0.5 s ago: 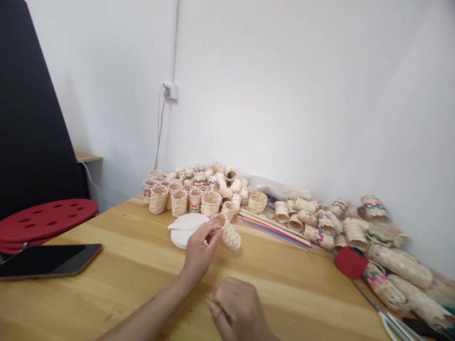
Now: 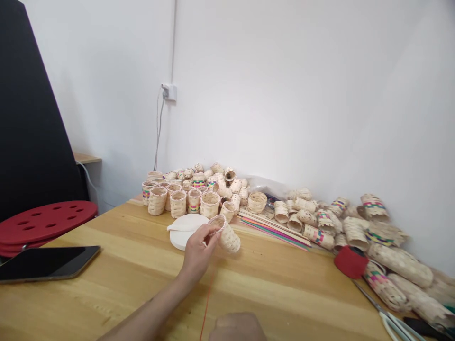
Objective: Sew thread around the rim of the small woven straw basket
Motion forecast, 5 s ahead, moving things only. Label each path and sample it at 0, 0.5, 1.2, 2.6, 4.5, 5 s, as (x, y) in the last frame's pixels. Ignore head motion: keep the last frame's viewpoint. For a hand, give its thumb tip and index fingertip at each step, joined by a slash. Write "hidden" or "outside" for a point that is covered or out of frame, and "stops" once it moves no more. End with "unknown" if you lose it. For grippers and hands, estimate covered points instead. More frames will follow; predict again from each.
small woven straw basket: (226, 235) (231, 250) (240, 274) (241, 279) (225, 230) (234, 240)
red thread with needle: (232, 269) (257, 264) (264, 283) (255, 282) (232, 274) (233, 276)
left hand: (219, 233)/(222, 232) (225, 239)/(226, 240) (240, 261)/(247, 269) (245, 276)/(248, 283) (223, 238)/(225, 243) (224, 238)/(233, 231)

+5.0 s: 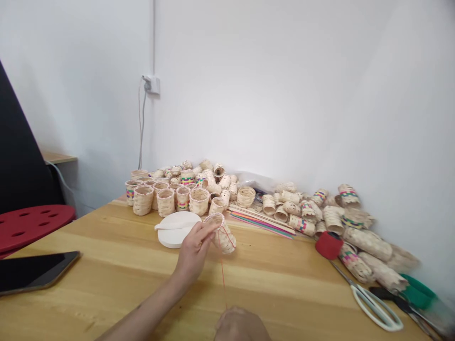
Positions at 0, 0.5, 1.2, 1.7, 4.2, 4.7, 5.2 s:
small woven straw basket: (223, 234) (224, 231) (237, 239) (236, 238) (195, 211) (197, 214) (234, 276)
red thread with needle: (222, 268) (223, 270) (244, 262) (242, 265) hidden hidden hidden
left hand: (213, 233)/(222, 226) (212, 231)/(215, 229) (218, 244)/(224, 244) (216, 240)/(222, 240) (188, 214)/(191, 209) (193, 217)/(195, 211) (230, 259)/(231, 263)

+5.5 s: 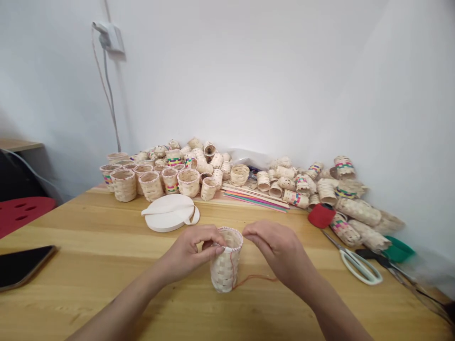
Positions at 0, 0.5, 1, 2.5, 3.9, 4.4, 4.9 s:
small woven straw basket: (225, 260) (226, 260) (226, 260) (224, 259) (188, 194) (184, 195) (218, 246)
red thread with needle: (249, 277) (242, 275) (240, 277) (240, 280) hidden hidden (258, 258)
left hand: (224, 248)/(224, 255) (227, 249)/(228, 255) (227, 251)/(228, 262) (226, 242)/(229, 247) (177, 200)/(182, 196) (177, 200)/(182, 194) (215, 234)/(214, 235)
right hand: (249, 234)/(243, 240) (245, 238)/(238, 246) (243, 241)/(236, 250) (235, 241)/(228, 242) unknown

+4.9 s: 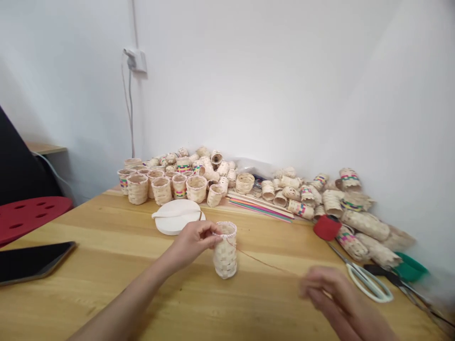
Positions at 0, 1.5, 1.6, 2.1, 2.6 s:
red thread with needle: (263, 262) (245, 260) (245, 259) (243, 260) (242, 263)
left hand: (221, 238)/(220, 239) (228, 248)/(231, 256) stops
right hand: (313, 292)/(304, 295) (246, 239)/(236, 247) (246, 240)/(236, 248) (241, 237)/(232, 248) (235, 243)/(237, 253)

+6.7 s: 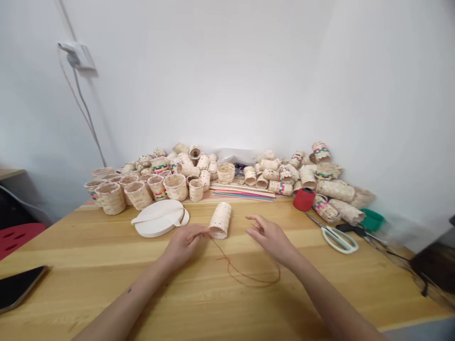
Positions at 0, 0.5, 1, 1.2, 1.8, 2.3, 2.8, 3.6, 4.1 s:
small woven straw basket: (220, 221) (234, 223) (236, 228) (235, 233) (222, 218) (223, 219) (222, 218) (222, 219) (225, 222)
red thread with needle: (249, 278) (247, 278) (248, 277) (248, 278) (248, 271) (247, 265) (247, 263) (249, 257) (249, 255)
left hand: (201, 233)/(211, 234) (211, 227)/(219, 220) (230, 240)/(237, 235) (234, 241)/(236, 238) (223, 230)/(222, 208) (224, 231)/(226, 210) (224, 230)/(227, 212) (224, 230)/(229, 214) (227, 234)/(231, 216)
right hand: (249, 230)/(245, 220) (251, 213)/(248, 211) (242, 220)/(238, 217) (240, 223)/(236, 218) (247, 213)/(243, 208) (242, 217)/(238, 220) (239, 221)/(235, 223) (239, 223)/(235, 226) (239, 223)/(239, 229)

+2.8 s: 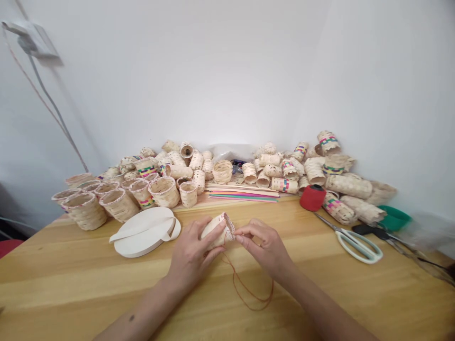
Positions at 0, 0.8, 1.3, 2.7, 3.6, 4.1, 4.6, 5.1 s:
small woven straw basket: (218, 231) (217, 232) (221, 236) (224, 241) (226, 236) (198, 215) (225, 241) (223, 240)
red thread with needle: (251, 294) (253, 283) (254, 281) (249, 256) (269, 255) (276, 255) (285, 256) (252, 258)
left hand: (220, 245)/(224, 223) (221, 246)/(225, 225) (224, 251)/(228, 228) (221, 254)/(234, 231) (224, 249)/(234, 234) (205, 227)/(202, 206) (225, 255)/(224, 225) (226, 255)/(230, 229)
right hand: (238, 235)/(234, 238) (238, 236)/(234, 241) (239, 237)/(239, 245) (242, 236)/(243, 238) (218, 271)/(211, 277) unknown

